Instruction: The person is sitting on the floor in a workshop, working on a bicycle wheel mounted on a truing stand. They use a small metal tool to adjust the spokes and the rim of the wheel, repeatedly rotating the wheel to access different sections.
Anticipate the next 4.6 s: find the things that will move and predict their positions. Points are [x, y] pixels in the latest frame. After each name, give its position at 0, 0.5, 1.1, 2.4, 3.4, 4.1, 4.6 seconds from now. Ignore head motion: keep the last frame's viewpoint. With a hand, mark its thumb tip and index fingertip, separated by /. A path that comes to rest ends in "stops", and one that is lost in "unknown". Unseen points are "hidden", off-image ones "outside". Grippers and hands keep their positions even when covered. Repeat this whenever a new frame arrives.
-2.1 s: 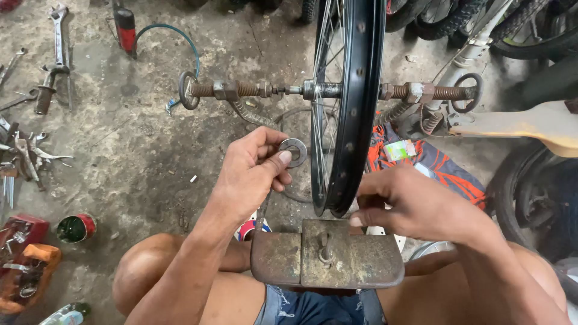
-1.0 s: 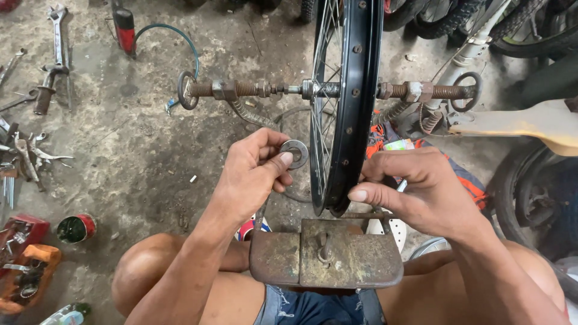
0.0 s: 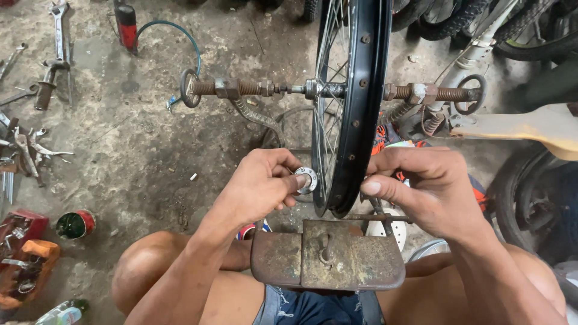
round metal spoke wrench: [305, 181] [310, 186] [315, 187] [321, 193] hidden [322, 188] [322, 187]
left hand: [305, 179]/[303, 179] [305, 186]/[307, 182] [312, 186]/[312, 186] [314, 192]/[320, 184] [320, 193]/[324, 192] stops
right hand: [367, 186]/[367, 175] [351, 178]/[330, 157] [341, 166]/[337, 160] [346, 158]/[341, 148] [341, 154]/[331, 140] [348, 163]/[340, 139] [344, 164]/[334, 145]

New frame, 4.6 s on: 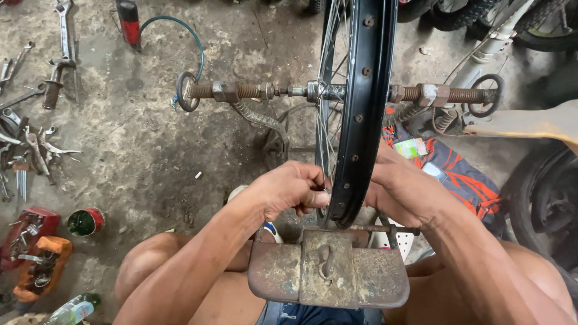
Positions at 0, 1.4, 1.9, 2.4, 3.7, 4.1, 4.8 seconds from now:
round metal spoke wrench: [326, 190] [327, 189] hidden hidden [323, 201] [322, 205] [309, 176]
left hand: [326, 200]/[325, 195] [329, 198]/[326, 194] [330, 201]/[326, 198] [328, 197]/[316, 198] [323, 204]/[320, 198] [316, 205]/[317, 201] [304, 180]/[304, 169]
right hand: [349, 169]/[339, 148] [347, 171]/[338, 144] [349, 175]/[343, 137] [348, 175]/[342, 133] [353, 172]/[337, 170] [349, 178]/[336, 189] [351, 188]/[345, 197]

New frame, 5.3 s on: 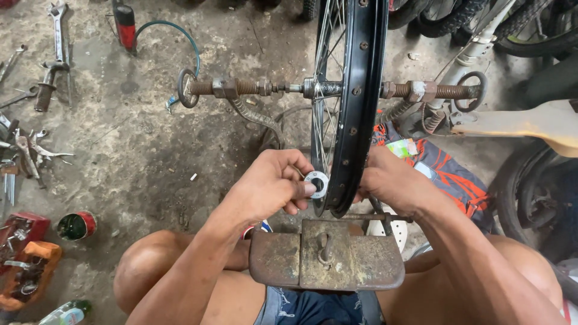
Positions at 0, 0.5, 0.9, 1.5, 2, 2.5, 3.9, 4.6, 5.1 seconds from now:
left hand: [311, 187]/[312, 179] [315, 195]/[317, 191] [323, 200]/[329, 197] [320, 191]/[327, 191] [327, 193]/[326, 195] [324, 191]/[325, 193] [329, 190]/[312, 180] [319, 190]/[306, 206] [313, 194]/[312, 206]
right hand: [347, 181]/[336, 186] [342, 187]/[334, 190] [337, 184]/[333, 194] [340, 178]/[338, 189] [335, 187]/[335, 194] [342, 190]/[340, 195] [343, 199]/[348, 202] [340, 199]/[338, 200] [352, 189]/[352, 186]

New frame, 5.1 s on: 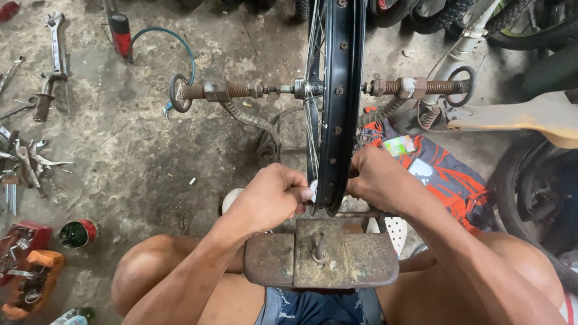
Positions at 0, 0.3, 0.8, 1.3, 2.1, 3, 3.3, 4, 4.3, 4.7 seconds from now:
black-rimmed bicycle wheel: [334, 95] [333, 95] [329, 97] [316, 98] [301, 98] [337, 100] stops
left hand: [308, 193]/[308, 205] [307, 197]/[305, 202] [301, 198]/[308, 201] [308, 201]/[309, 200] [317, 192]/[316, 186] [315, 200]/[315, 196] [315, 201]/[312, 194] [318, 202]/[317, 193] [314, 193]/[314, 185] [301, 187]/[298, 187]
right hand: [348, 187]/[347, 183] [344, 188]/[346, 182] [336, 191]/[337, 180] [331, 197]/[330, 188] [329, 206]/[325, 198] [311, 202]/[318, 200] [312, 200]/[323, 193] [314, 202]/[329, 195] [316, 194]/[325, 180] [336, 183]/[324, 185]

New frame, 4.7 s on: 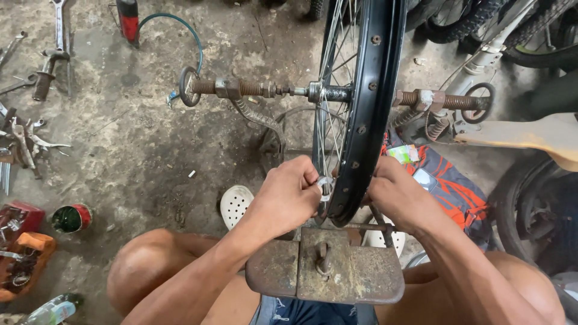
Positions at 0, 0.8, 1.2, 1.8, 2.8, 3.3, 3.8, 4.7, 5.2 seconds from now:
round metal spoke wrench: [323, 188] [296, 141] [296, 140] [296, 141] stops
left hand: [315, 188]/[311, 188] [287, 143]/[288, 141] [287, 143]/[288, 142] [288, 144]/[289, 143] [289, 144]/[290, 143] stops
right hand: [350, 187]/[337, 187] [354, 170]/[361, 168] [342, 167]/[352, 154] [338, 178]/[357, 171] [357, 161]/[355, 149] [362, 161]/[356, 152] [365, 149]/[357, 134] [359, 175]/[366, 172] [370, 145]/[371, 117]

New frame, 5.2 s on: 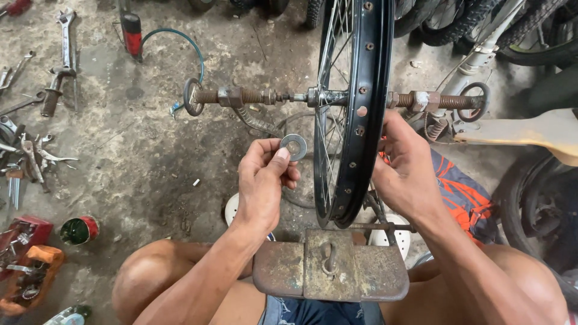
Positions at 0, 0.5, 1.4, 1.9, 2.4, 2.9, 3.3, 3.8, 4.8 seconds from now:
round metal spoke wrench: [293, 147] [306, 185] [316, 200] [313, 196] [319, 202] [323, 200] [321, 199] [317, 198] [326, 200]
left hand: [284, 150]/[287, 148] [304, 180]/[307, 174] [312, 201]/[314, 193] [307, 196]/[306, 188] [313, 202]/[318, 195] [322, 209]/[327, 198] [323, 204]/[321, 200] [318, 196]/[312, 196] [327, 205]/[327, 207]
right hand: [359, 145]/[359, 119] [350, 163]/[340, 153] [345, 189]/[335, 179] [336, 177]/[337, 158] [341, 184]/[334, 180] [341, 190]/[332, 183] [339, 190]/[331, 182] [336, 181]/[336, 171] [334, 181]/[339, 169]

